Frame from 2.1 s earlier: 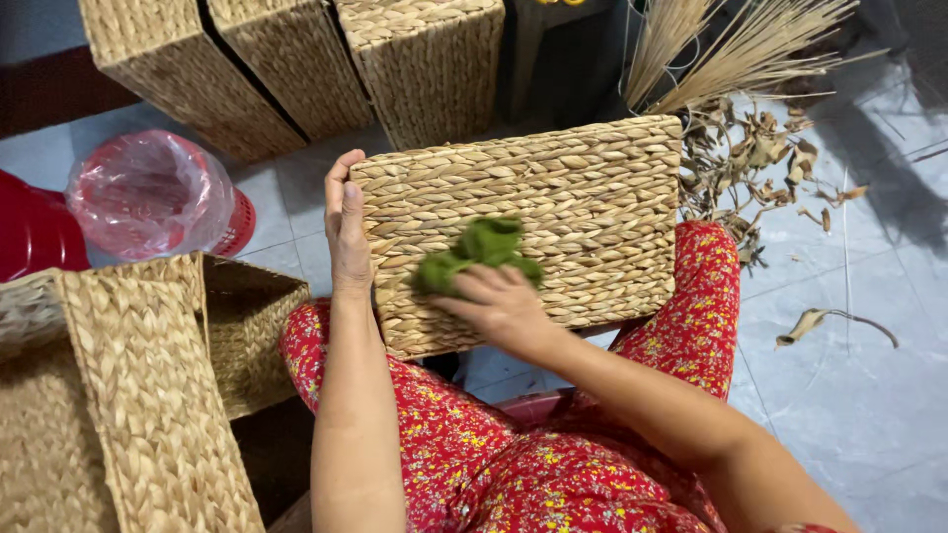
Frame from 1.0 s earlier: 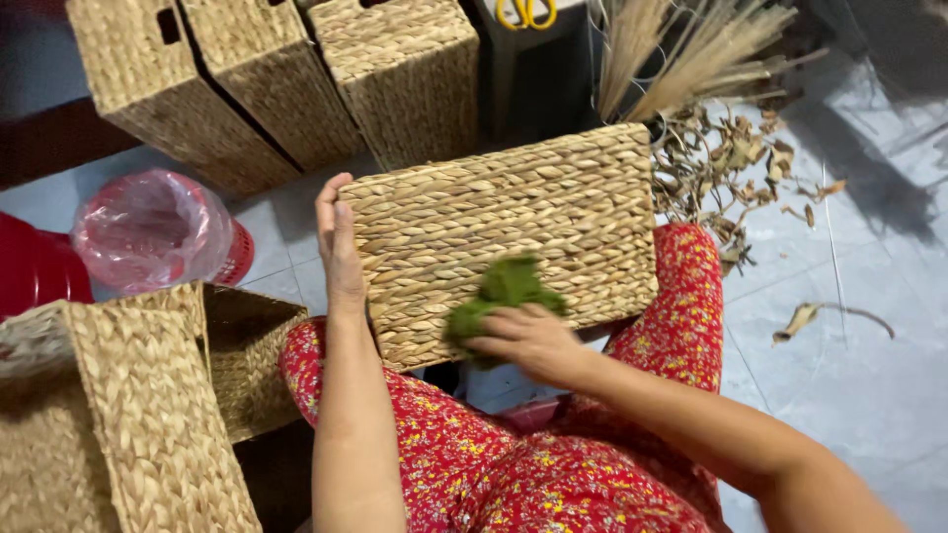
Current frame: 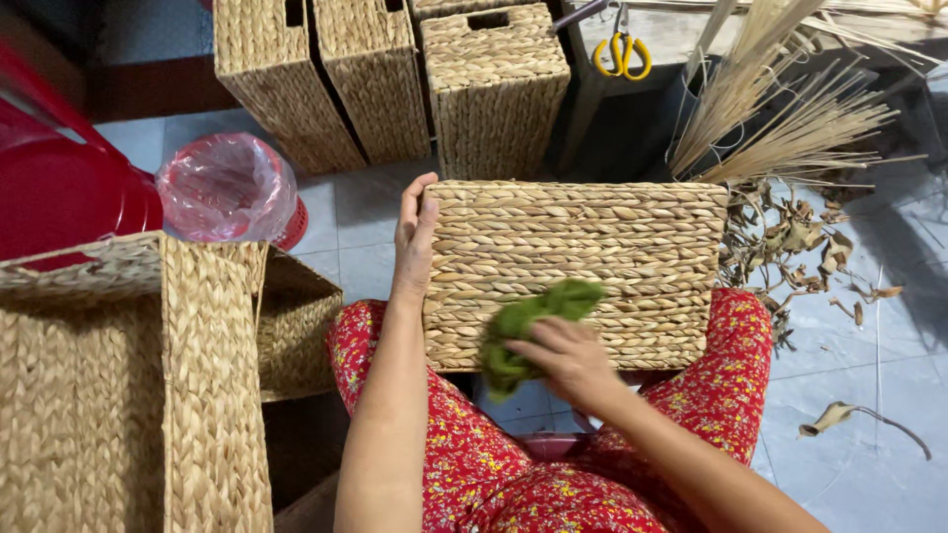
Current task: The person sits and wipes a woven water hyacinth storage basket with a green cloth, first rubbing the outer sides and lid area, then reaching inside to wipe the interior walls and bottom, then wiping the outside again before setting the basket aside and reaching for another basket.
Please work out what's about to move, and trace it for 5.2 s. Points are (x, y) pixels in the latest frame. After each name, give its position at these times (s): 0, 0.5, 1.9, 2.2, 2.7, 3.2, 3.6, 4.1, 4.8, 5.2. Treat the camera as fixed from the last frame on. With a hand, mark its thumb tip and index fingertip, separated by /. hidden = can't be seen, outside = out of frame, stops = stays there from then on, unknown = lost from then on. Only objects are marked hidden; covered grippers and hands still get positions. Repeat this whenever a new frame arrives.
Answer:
woven water hyacinth basket: (570, 275) (568, 275) (569, 274) (567, 276) (566, 275) (566, 272) (565, 273) (567, 274) (562, 271) (597, 272)
green cloth: (536, 329) (629, 295) (505, 241) (658, 234) (514, 227) (630, 220) (571, 227) (541, 275) (500, 312) (499, 312)
left hand: (429, 200)/(432, 179) (432, 200)/(434, 178) (430, 201)/(432, 174) (437, 200)/(436, 174) (428, 197)/(431, 170) (434, 191)/(437, 169) (426, 193)/(431, 170) (428, 196)/(429, 172) (427, 196)/(423, 170) (578, 343)/(591, 281)
right hand: (539, 368)/(514, 342) (601, 311)/(596, 285) (495, 254)/(473, 229) (681, 227)/(681, 204) (482, 273)/(470, 248) (641, 222)/(639, 190) (569, 255)/(559, 228) (555, 305)/(540, 267) (485, 360)/(463, 328) (487, 359)/(470, 322)

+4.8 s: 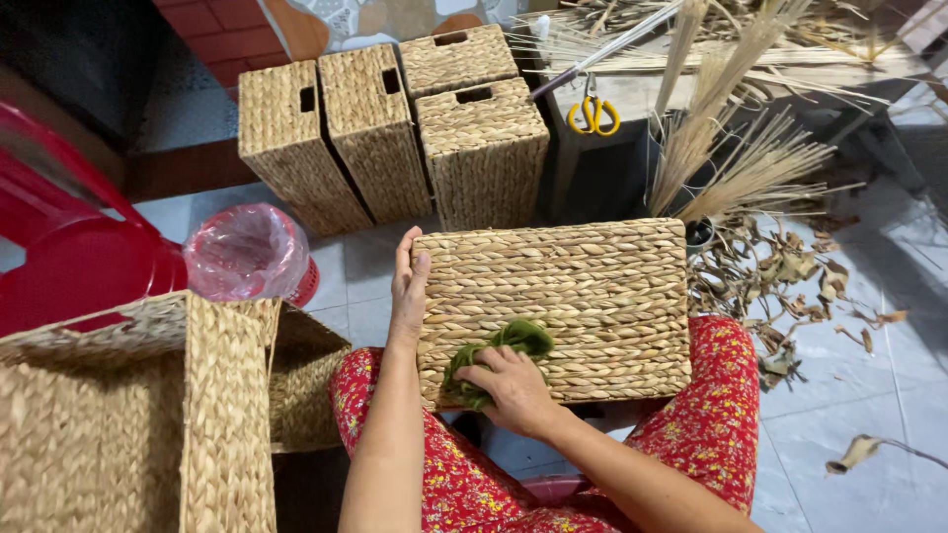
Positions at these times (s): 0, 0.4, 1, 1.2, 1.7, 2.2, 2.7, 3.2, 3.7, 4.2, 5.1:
woven water hyacinth basket: (552, 314) (563, 308) (563, 308) (563, 308) (542, 311) (544, 313) (547, 313) (552, 312) (567, 308) (590, 377) (574, 336)
green cloth: (496, 357) (495, 357) (494, 357) (494, 357) (542, 362) (556, 319) (620, 288) (697, 313) (743, 364) (795, 383) (798, 358)
left hand: (423, 252)/(420, 230) (545, 371)/(551, 314) outside/(479, 516) (398, 484)/(343, 455) (428, 263)/(402, 262) (423, 267)/(411, 252) (426, 264)/(410, 257) (413, 268)/(420, 245) (367, 270)/(388, 247) (401, 269)/(420, 283) (397, 378)/(367, 305)
right hand: (485, 405)/(461, 374) (487, 403)/(468, 367) (483, 403)/(461, 370) (482, 407)/(462, 371) (535, 411)/(523, 373) (528, 333)/(525, 304) (642, 282)/(640, 250) (713, 294)/(704, 286) (742, 302)/(724, 293) (755, 325)/(734, 317) (840, 345)/(809, 318)

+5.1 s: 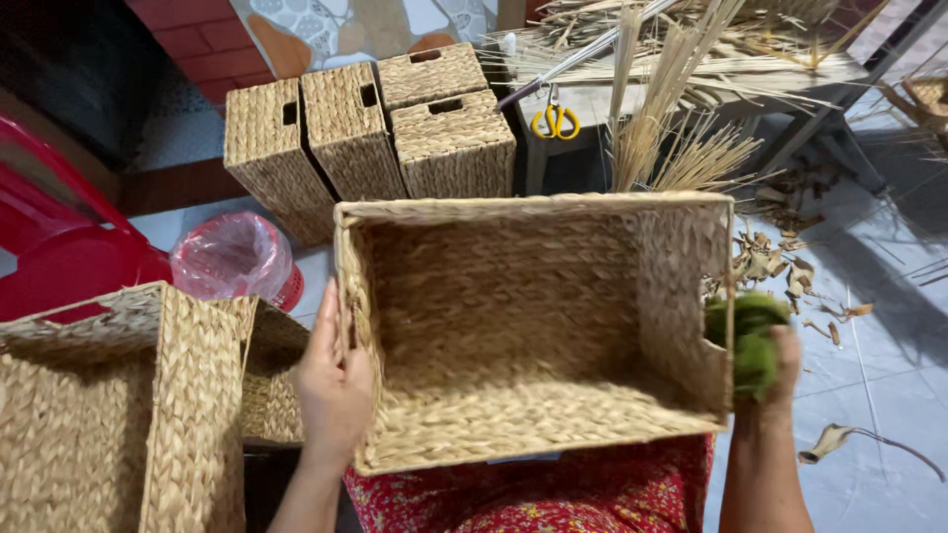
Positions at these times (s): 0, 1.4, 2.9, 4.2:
woven water hyacinth basket: (536, 326) (543, 332) (517, 333) (517, 325)
green cloth: (747, 341) (457, 370) (594, 352) (432, 380)
left hand: (356, 357)/(328, 288) (402, 393)/(383, 342) (393, 386)/(373, 337) (387, 385)/(367, 343)
right hand: (781, 326)/(755, 302) (446, 394)/(440, 381) (587, 369)/(596, 365) (411, 415)/(407, 390)

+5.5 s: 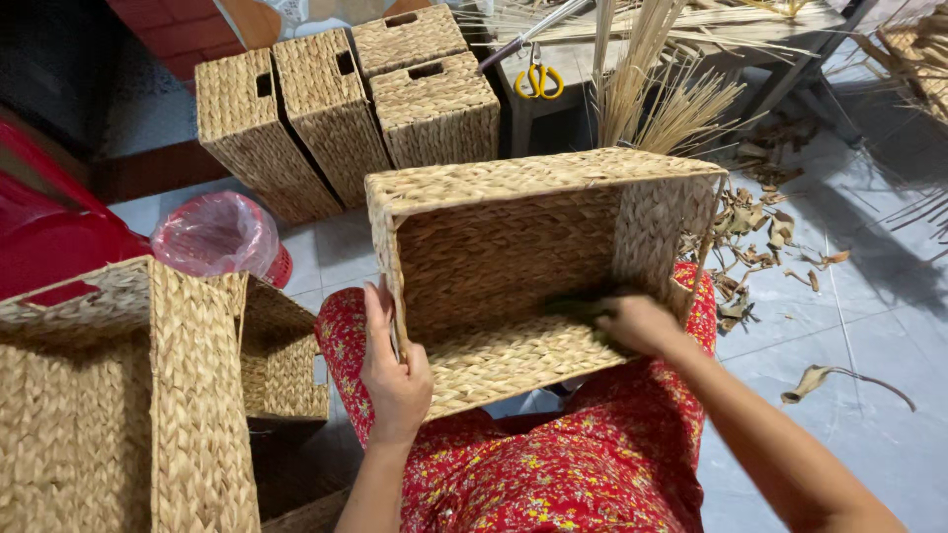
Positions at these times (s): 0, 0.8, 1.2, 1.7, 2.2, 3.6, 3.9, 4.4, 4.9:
green cloth: (587, 314) (473, 225) (550, 219) (481, 255) (551, 248) (441, 303) (590, 236) (424, 240) (595, 215)
left hand: (404, 343)/(368, 287) (384, 339)/(364, 277) (399, 336)/(383, 274) (393, 339)/(375, 278) (402, 331)/(387, 270) (394, 332)/(377, 273) (398, 332)/(384, 271) (394, 334)/(376, 275) (410, 322)/(396, 265)
right hand: (594, 320)/(595, 306) (505, 238)/(480, 205) (552, 223)/(547, 184) (503, 270)/(479, 254) (550, 268)/(555, 237) (457, 322)/(428, 310) (592, 241)/(606, 209) (421, 246)/(411, 211) (606, 212)/(622, 186)

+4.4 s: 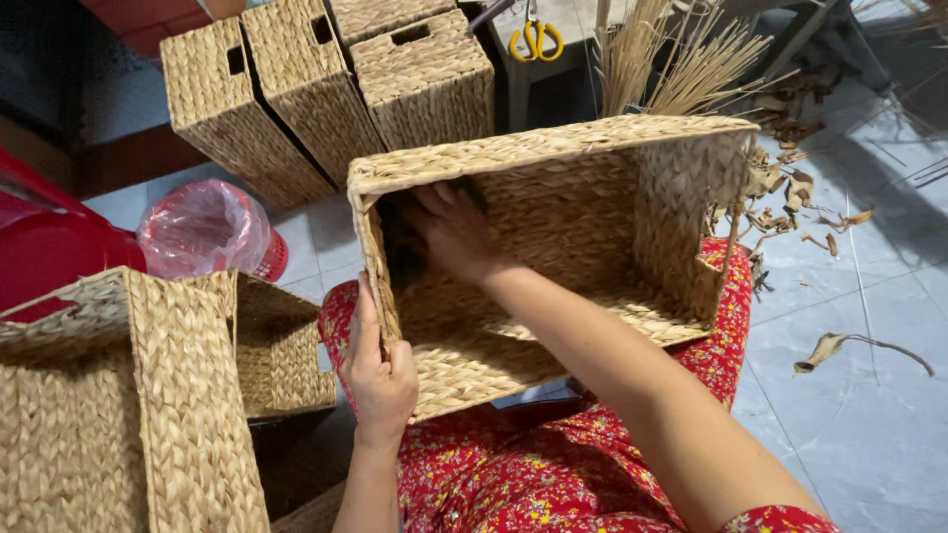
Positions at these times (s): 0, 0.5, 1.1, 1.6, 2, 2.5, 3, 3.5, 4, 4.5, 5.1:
green cloth: (415, 230) (599, 189) (452, 214) (591, 183) (424, 216) (609, 175) (444, 280) (586, 247) (474, 294) (582, 278) (564, 281)
left hand: (386, 339)/(361, 278) (403, 325)/(382, 267) (396, 331)/(371, 273) (405, 326)/(385, 264) (394, 330)/(371, 271) (405, 323)/(384, 261) (394, 328)/(370, 273) (404, 325)/(381, 266) (397, 322)/(371, 265) (407, 316)/(388, 275) (396, 332)/(383, 286)
right hand: (412, 236)/(398, 200) (611, 185)/(628, 155) (466, 229)/(451, 200) (586, 175)/(601, 157) (437, 260)/(416, 230) (596, 192)/(617, 161) (475, 310)/(439, 296) (588, 271)/(577, 251) (484, 325)/(459, 307) (586, 298)/(576, 292) (586, 303)/(557, 290)

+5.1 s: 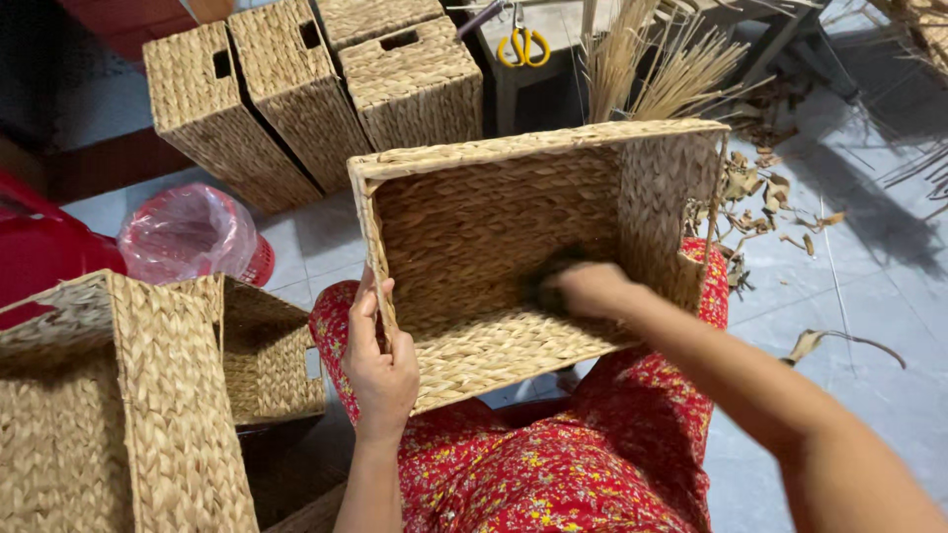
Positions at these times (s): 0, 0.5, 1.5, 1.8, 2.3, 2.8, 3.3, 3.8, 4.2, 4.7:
woven water hyacinth basket: (536, 259) (541, 255) (550, 242) (521, 213) (526, 198) (523, 192) (530, 195) (527, 183) (532, 191) (524, 190)
green cloth: (554, 281) (475, 304) (576, 264) (559, 260) (557, 257) (545, 266) (493, 311) (539, 255) (507, 285) (552, 258)
left hand: (390, 331)/(377, 285) (396, 331)/(387, 281) (410, 348)/(392, 296) (383, 326)/(379, 265) (410, 180)/(481, 112) (384, 185)/(297, 99) (434, 313)/(370, 247) (428, 301)/(363, 241) (428, 302)/(367, 240) (432, 307)/(364, 247)
right hand: (576, 303)/(547, 291) (485, 320)/(479, 313) (598, 277)/(602, 243) (584, 278)/(578, 253) (571, 288)/(569, 256) (542, 303)/(542, 269) (481, 340)/(479, 315) (543, 271)/(550, 251) (501, 317)/(497, 297) (562, 284)/(563, 268)

